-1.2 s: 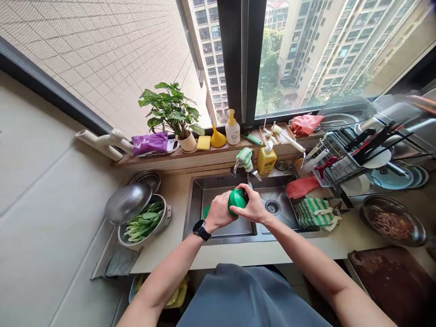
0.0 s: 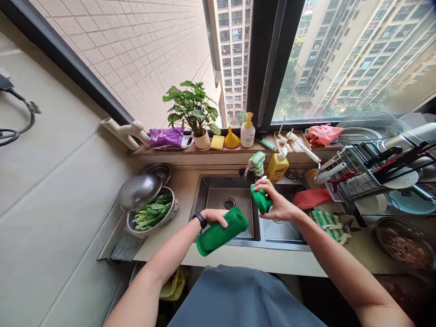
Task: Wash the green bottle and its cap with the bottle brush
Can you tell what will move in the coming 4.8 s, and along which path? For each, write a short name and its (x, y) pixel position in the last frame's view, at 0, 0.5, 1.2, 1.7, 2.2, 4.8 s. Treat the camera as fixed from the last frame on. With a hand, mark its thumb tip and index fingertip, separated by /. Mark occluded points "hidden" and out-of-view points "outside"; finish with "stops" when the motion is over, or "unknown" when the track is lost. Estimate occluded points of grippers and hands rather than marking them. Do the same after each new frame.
green plastic bottle: (222, 231) (226, 200) (215, 210) (210, 195) (219, 198) hidden
green bottle cap: (262, 198) (271, 189) (256, 183) (259, 180) (263, 185) (239, 194)
left hand: (232, 218)/(232, 207) (228, 207)/(226, 192) (222, 209)/(216, 200) (223, 194)/(224, 194) (226, 202)/(225, 193) unknown
right hand: (263, 218)/(253, 193) (273, 188)/(273, 186) (255, 181)/(256, 180) (264, 177)/(263, 174) (266, 184)/(265, 182) (246, 186)/(240, 191)

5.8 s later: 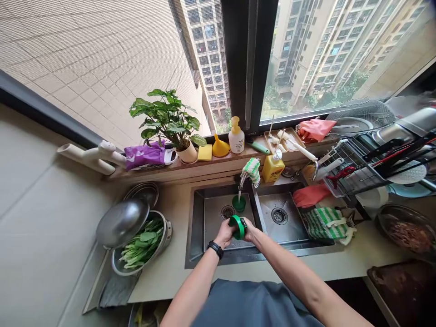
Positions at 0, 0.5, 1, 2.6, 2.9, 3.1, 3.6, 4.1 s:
green bottle cap: (237, 227) (233, 224) (222, 214) (234, 197) (231, 197) (220, 197) (210, 210) (186, 201)
left hand: (243, 226)/(239, 223) (238, 224)/(235, 220) (223, 220)/(221, 215) (238, 199)/(239, 196) (233, 200)/(233, 198) (223, 200)/(222, 197) (207, 216)/(210, 210) (185, 210)/(185, 201)

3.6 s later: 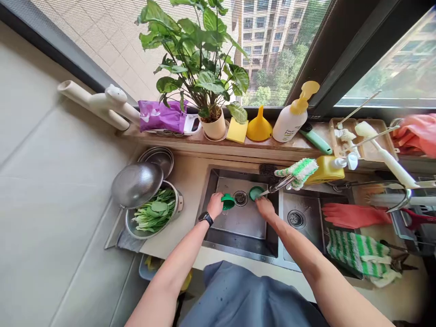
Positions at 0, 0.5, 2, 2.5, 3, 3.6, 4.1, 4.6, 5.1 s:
green plastic bottle: (256, 194) (256, 197) (226, 201) (266, 173) (286, 139) (285, 140) (271, 155) (252, 205) (257, 196)
green bottle cap: (228, 202) (203, 183) (198, 180) stops
left hand: (221, 202)/(225, 197) (199, 190)/(200, 179) (233, 213)/(230, 193) (273, 185)/(256, 155) (296, 151)/(280, 121) (293, 151)/(275, 120) (278, 169)/(262, 140) (253, 213)/(249, 196) (257, 203)/(254, 191)
right hand: (259, 204)/(256, 205) (260, 205)/(258, 206) (251, 218)/(252, 208) (333, 155)/(317, 134) (318, 114)/(299, 94) (319, 115)/(300, 91) (344, 127)/(354, 74) (328, 237)/(322, 223) (406, 212)/(415, 200)

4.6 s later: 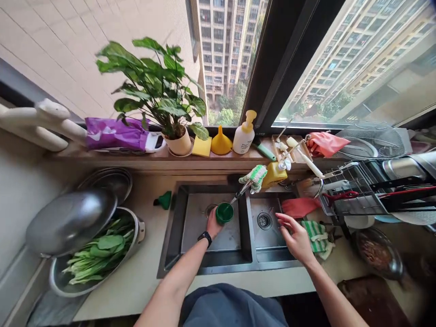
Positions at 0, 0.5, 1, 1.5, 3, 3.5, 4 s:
green plastic bottle: (223, 214) (227, 205) (229, 207) (229, 207) hidden (229, 226) hidden
white bottle brush: (305, 157) (305, 157) (313, 156) (270, 230) hidden hidden (230, 239)
left hand: (225, 223)/(220, 207) (229, 213)/(224, 201) (211, 239)/(211, 233) (204, 255)/(203, 251) unknown
right hand: (282, 226)/(277, 216) (319, 194)/(321, 185) (330, 166)/(327, 165) (289, 247)/(284, 240) (228, 237)/(230, 240) (230, 233)/(231, 242) (230, 243)/(230, 236)

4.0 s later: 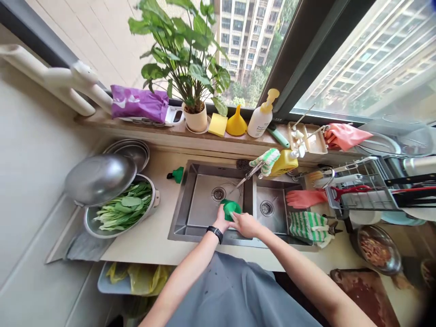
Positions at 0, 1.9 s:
white bottle brush: (235, 216) (224, 242)
right hand: (235, 218)/(235, 213) (226, 249)/(226, 246)

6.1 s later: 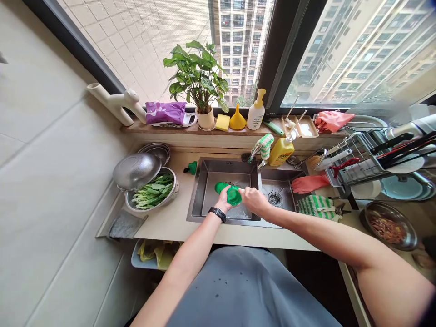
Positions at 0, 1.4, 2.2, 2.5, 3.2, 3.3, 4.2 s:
white bottle brush: (240, 191) (233, 203) (235, 202) (232, 201) (231, 201) (235, 196) (238, 202)
right hand: (248, 199)/(244, 196) (236, 205)/(232, 206) (238, 207)/(236, 206) (238, 207)/(235, 205) (238, 208)/(234, 205) (244, 205)/(239, 198) (240, 202)/(242, 206)

